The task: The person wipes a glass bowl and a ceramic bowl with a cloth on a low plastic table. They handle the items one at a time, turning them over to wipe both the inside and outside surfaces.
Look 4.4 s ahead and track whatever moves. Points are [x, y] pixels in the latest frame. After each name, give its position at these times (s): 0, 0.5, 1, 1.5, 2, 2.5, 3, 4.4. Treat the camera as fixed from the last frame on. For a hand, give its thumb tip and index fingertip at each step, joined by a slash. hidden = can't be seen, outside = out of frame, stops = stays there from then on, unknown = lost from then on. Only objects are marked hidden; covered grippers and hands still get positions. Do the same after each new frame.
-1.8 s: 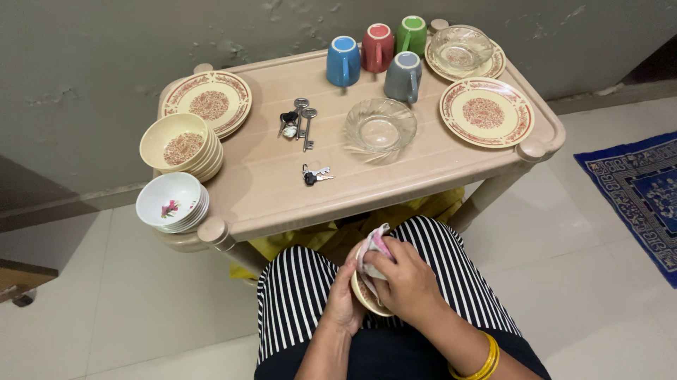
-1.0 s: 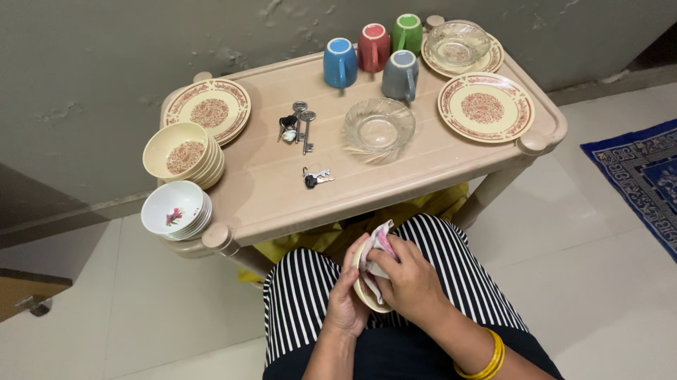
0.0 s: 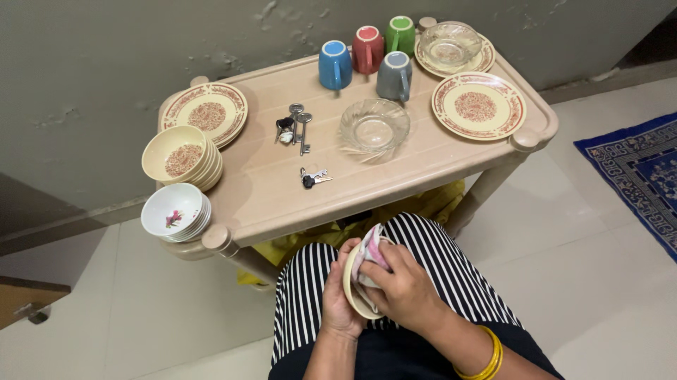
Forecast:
white and pink cloth: [370, 259] [368, 260] [373, 260] [367, 289] [368, 296] [373, 302] [381, 297] [375, 293]
left hand: [334, 257]/[360, 238] [340, 254]/[369, 245] [344, 278]/[357, 239] [340, 268]/[361, 239] [341, 268]/[364, 238] [332, 263]/[360, 239] [348, 268]/[365, 240] [335, 260]/[360, 237]
right hand: [364, 283]/[360, 263] [365, 288]/[360, 275] [369, 281]/[362, 262] [362, 295]/[353, 271] [361, 302]/[353, 272] [357, 304]/[357, 278] [373, 297]/[367, 273] [366, 291]/[361, 267]

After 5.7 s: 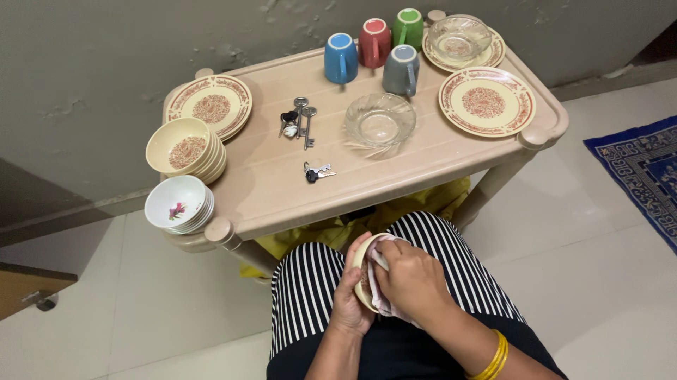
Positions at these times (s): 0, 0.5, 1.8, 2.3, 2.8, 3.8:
white and pink cloth: [380, 278] [376, 301] [370, 275] [376, 274] [376, 305] [390, 315]
right hand: [376, 265]/[380, 250] [369, 303]/[361, 288] [365, 277]/[361, 262] [373, 270]/[372, 252] [361, 295]/[358, 279] [370, 308]/[361, 290]

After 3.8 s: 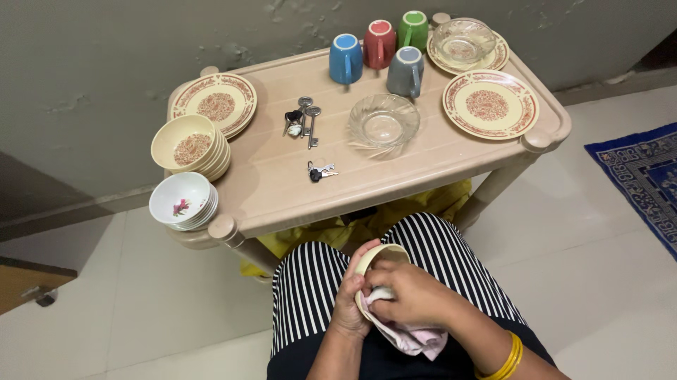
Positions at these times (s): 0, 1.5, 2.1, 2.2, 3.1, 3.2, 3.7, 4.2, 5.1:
cream patterned ceramic bowl: [381, 280] [365, 270] [366, 276] [364, 277] [366, 241] [362, 244] stops
white and pink cloth: [394, 316] [367, 256] [369, 261] [368, 262] [365, 225] [362, 231] [364, 230] [354, 252] [365, 229]
left hand: [360, 275]/[378, 241] [336, 259]/[359, 235] [338, 264]/[362, 239] [338, 266]/[361, 239] [336, 230]/[359, 203] [333, 230]/[356, 204] [339, 236]/[355, 210] [332, 235]/[356, 211] [342, 234]/[357, 209]
right hand: [373, 308]/[364, 290] [366, 279]/[359, 262] [364, 293]/[356, 265] [366, 289]/[358, 264] [363, 248]/[355, 232] [361, 249]/[351, 230] [365, 255]/[354, 232] [361, 276]/[349, 259] [363, 249]/[356, 231]

